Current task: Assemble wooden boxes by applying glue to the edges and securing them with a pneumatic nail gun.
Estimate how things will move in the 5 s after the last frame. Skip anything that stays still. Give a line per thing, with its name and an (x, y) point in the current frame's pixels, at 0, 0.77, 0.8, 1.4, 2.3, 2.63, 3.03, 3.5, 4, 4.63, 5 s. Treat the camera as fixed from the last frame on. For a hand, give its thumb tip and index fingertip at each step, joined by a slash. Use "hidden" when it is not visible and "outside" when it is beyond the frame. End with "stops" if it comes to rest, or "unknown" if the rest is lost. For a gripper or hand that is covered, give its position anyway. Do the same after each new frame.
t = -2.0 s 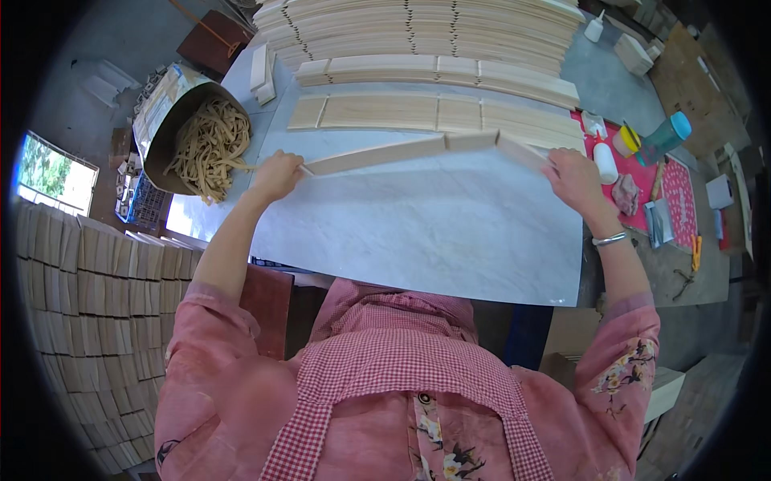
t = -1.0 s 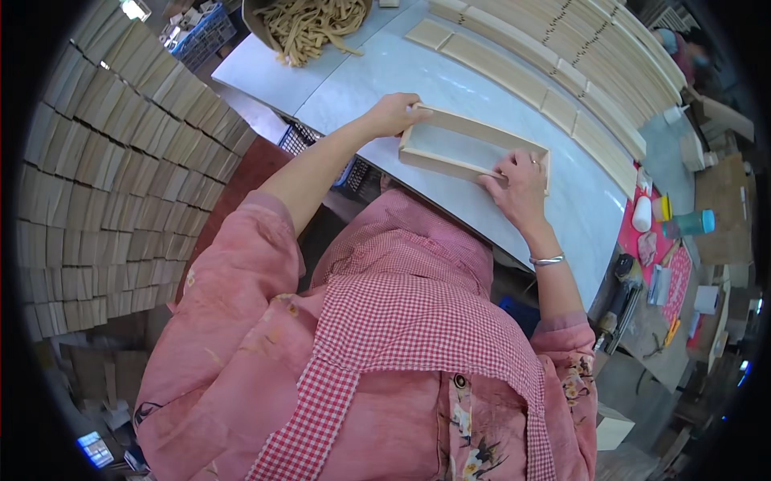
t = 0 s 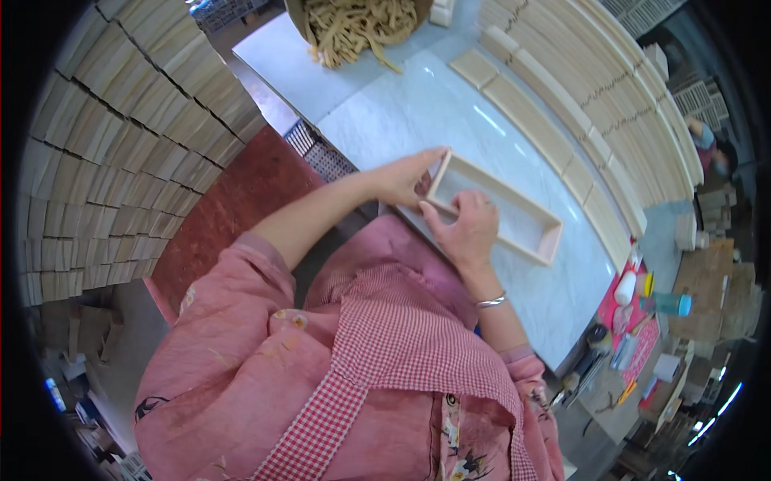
grooved wooden strip folding into a box frame: (494, 208) (474, 221) (474, 222) (491, 211) (495, 215) (494, 212) (493, 211) (480, 212) (484, 211) (479, 212) (473, 213)
tan rubber band: (385, 59) (385, 60) (386, 61) (491, 121) (441, 163) (451, 165) (478, 213) (483, 235) (478, 233) (479, 235) hidden
left hand: (419, 205)/(445, 150) (436, 220)/(452, 162) (436, 221)/(452, 164) (420, 214)/(442, 149) (423, 214)/(445, 151) (426, 208)/(444, 155) (428, 208)/(447, 154) (414, 209)/(435, 153) (422, 186)/(426, 169) (416, 178)/(419, 173) (411, 185)/(420, 171)
right hand: (435, 207)/(456, 208) (406, 79)/(412, 76) (408, 81)/(413, 79) (497, 118)/(504, 120) (445, 163)/(446, 163) (455, 177)/(461, 181) (480, 260)/(479, 260) (554, 263)/(561, 237) (539, 271)/(548, 249) (540, 269)/(549, 252) (529, 272)/(537, 257)

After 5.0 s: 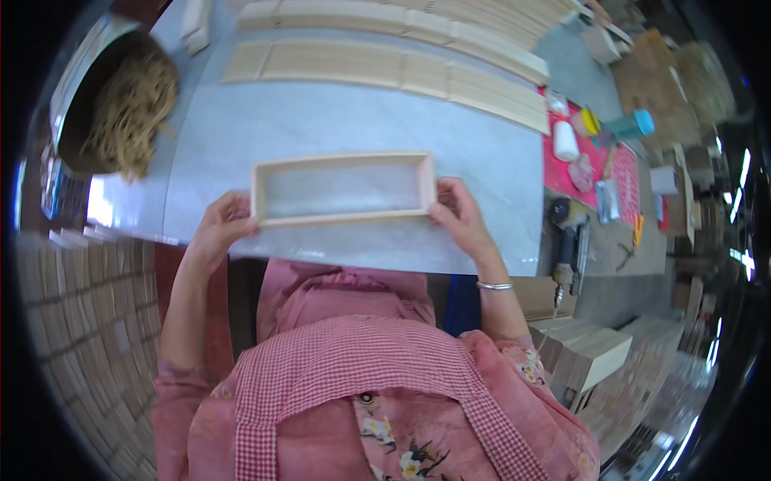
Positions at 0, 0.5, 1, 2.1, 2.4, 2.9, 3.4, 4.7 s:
grooved wooden strip folding into a box frame: (343, 188) (356, 192) (355, 191) (373, 175) (373, 180) (370, 185) (361, 183) (360, 179)
white glue bottle with red nozzle: (564, 139) (564, 139) (575, 135) (347, 214) (345, 190) (359, 167) (438, 179) (503, 242)
left hand: (254, 224)/(255, 203) (266, 226)/(266, 210) (237, 223)/(242, 210) (294, 220)/(285, 200) (294, 223)/(286, 203) (294, 225)/(284, 205) (290, 226)/(281, 204) (283, 222)/(273, 204)
right hand: (432, 208)/(433, 185) (512, 161)/(525, 148) (572, 142)/(588, 150) (348, 225)/(369, 182) (344, 200)/(367, 161) (356, 175)/(383, 140) (436, 185)/(467, 160) (501, 249)/(528, 231)

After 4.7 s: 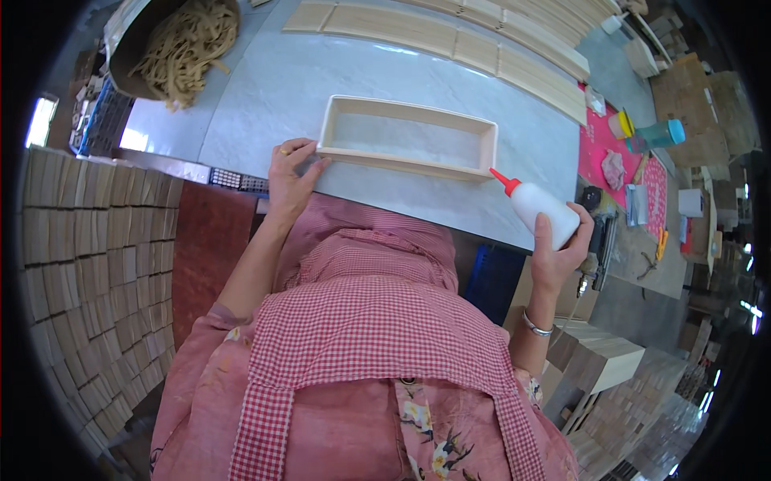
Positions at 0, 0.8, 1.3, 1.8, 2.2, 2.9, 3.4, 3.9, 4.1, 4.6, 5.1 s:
grooved wooden strip folding into a box frame: (408, 137) (413, 137) (416, 136) (412, 137) (401, 141) (366, 139) (387, 138) (401, 139) (418, 137) (411, 161) (408, 162)
white glue bottle with red nozzle: (541, 212) (414, 174) (502, 207) (542, 223) (596, 193) (604, 140) stops
flat rectangular wooden panel: hidden hidden hidden hidden hidden (627, 367) (619, 371) (669, 297) (582, 152) (383, 124) (391, 126)
right hand: (538, 217)/(565, 204) (415, 184)/(446, 154) (503, 213)/(531, 196) (541, 229)/(568, 220) (591, 196)/(606, 200) (636, 189)/(640, 200) (621, 361)/(609, 371) (651, 294)/(661, 306) (578, 193)/(603, 159) (443, 153)/(421, 100) (454, 160)/(437, 103)

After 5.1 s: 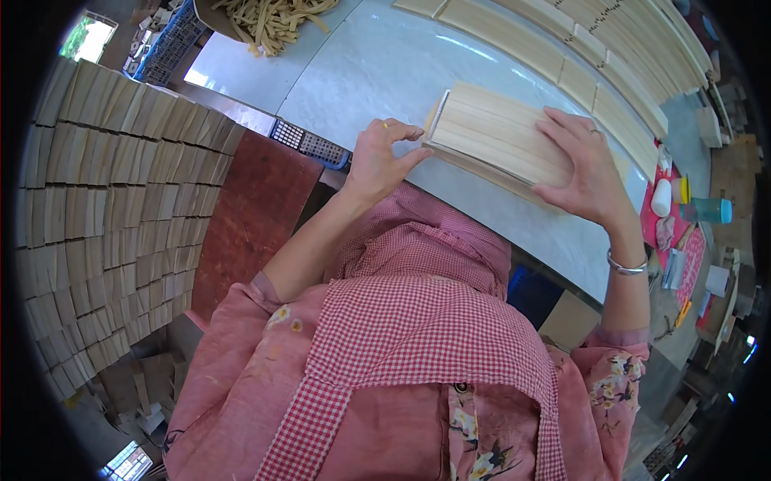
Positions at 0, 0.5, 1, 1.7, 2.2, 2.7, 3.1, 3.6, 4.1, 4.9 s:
grooved wooden strip folding into a box frame: (492, 172) (496, 171) (496, 172) (505, 170) (500, 165) (526, 167) (517, 155) (518, 159) (509, 158) (502, 159)
flat rectangular wooden panel: (512, 142) (508, 144) (511, 146) (522, 156) (511, 152) (539, 160) (528, 152) (528, 157) (528, 155) (512, 146)
yellow and black pneumatic nail gun: (639, 283) (639, 283) (639, 283) (639, 283) (639, 283) (639, 283) (639, 283) (639, 283) (637, 275) (621, 268)
left hand: (425, 152)/(420, 133) (423, 146)/(420, 135) (420, 147)/(418, 138) (410, 141)/(408, 135) (398, 142)/(394, 134) (522, 195)/(527, 168) (535, 203)/(543, 174) (538, 205)/(544, 176) (548, 203)/(550, 174) (556, 204)/(567, 172)
right hand: (544, 186)/(543, 127) (524, 185)/(523, 129) (518, 176)/(519, 130) (575, 220)/(577, 214) (563, 216)/(565, 212) (579, 187)/(582, 179) (568, 174)/(573, 168) (584, 196)/(599, 187) (623, 285)/(640, 290) (608, 287)/(611, 287)

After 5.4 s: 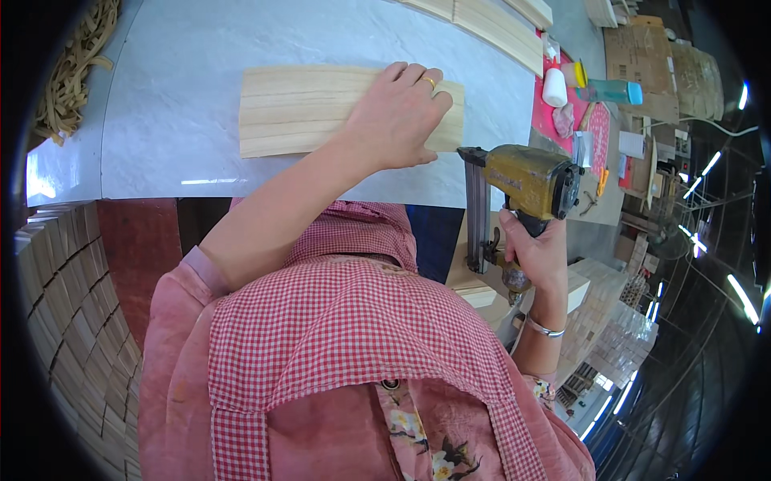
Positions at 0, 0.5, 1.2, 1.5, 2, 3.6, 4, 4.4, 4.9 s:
grooved wooden strip folding into a box frame: (349, 115) (349, 116) (350, 118) (349, 118) (349, 120) (407, 106) (406, 104) (407, 103) (386, 105)
flat rectangular wooden panel: (349, 111) (349, 112) (350, 114) (349, 114) (349, 116) (406, 103) (406, 101) (407, 100) (396, 99)
yellow and black pneumatic nail gun: (523, 192) (525, 165) (527, 160) (526, 160) (531, 126) (515, 183) (511, 172) (514, 170) (436, 184)
left hand: (427, 142)/(431, 104) (429, 143)/(432, 106) (428, 145)/(432, 109) (427, 145)/(431, 109) (429, 143)/(432, 105) (340, 129)/(348, 93) (345, 127)/(347, 96) (336, 138)/(341, 99) (332, 146)/(335, 94)
right hand: (505, 215)/(509, 210) (507, 186)/(508, 191) (509, 183)/(511, 188) (509, 182)/(511, 185) (518, 148)/(520, 154) (499, 204)/(501, 210) (492, 195)/(496, 198) (492, 196)/(497, 200) (422, 216)/(433, 203)

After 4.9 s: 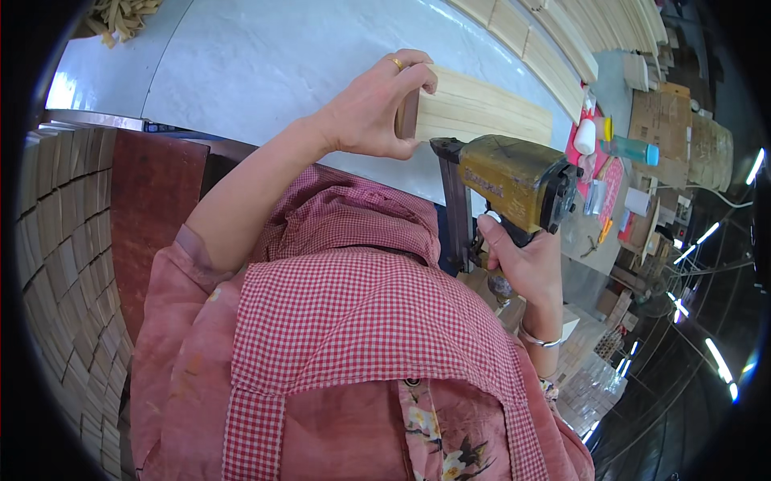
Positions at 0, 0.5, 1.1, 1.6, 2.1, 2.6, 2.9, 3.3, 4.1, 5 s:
grooved wooden strip folding into a box frame: (472, 115) (473, 112) (443, 104) (442, 105) (447, 106) (477, 118) (475, 119) (476, 118) (481, 114) (282, 70)
flat rectangular wooden panel: (484, 113) (484, 109) (470, 94) (467, 107) (464, 106) (485, 115) (485, 118) (484, 118) (483, 105) (287, 75)
yellow and black pneumatic nail gun: (506, 192) (499, 193) (504, 151) (526, 117) (523, 98) (573, 132) (571, 132) (565, 126) (593, 178) (557, 192)
left hand: (404, 137)/(426, 91) (408, 136)/(433, 83) (361, 119)/(378, 48) (416, 133)/(393, 57) (418, 139)/(391, 60) (460, 149)/(471, 104) (461, 148)/(478, 110) (463, 147)/(474, 112) (455, 138)/(470, 91) (238, 154)/(220, 122)
right hand: (485, 217)/(493, 210) (476, 214)/(480, 216) (480, 184)/(488, 176) (503, 148)/(514, 138) (503, 127)/(514, 123) (557, 151)/(564, 155) (557, 150)/(559, 154) (552, 146)/(554, 147) (577, 187)/(580, 186) (556, 213)/(562, 197)

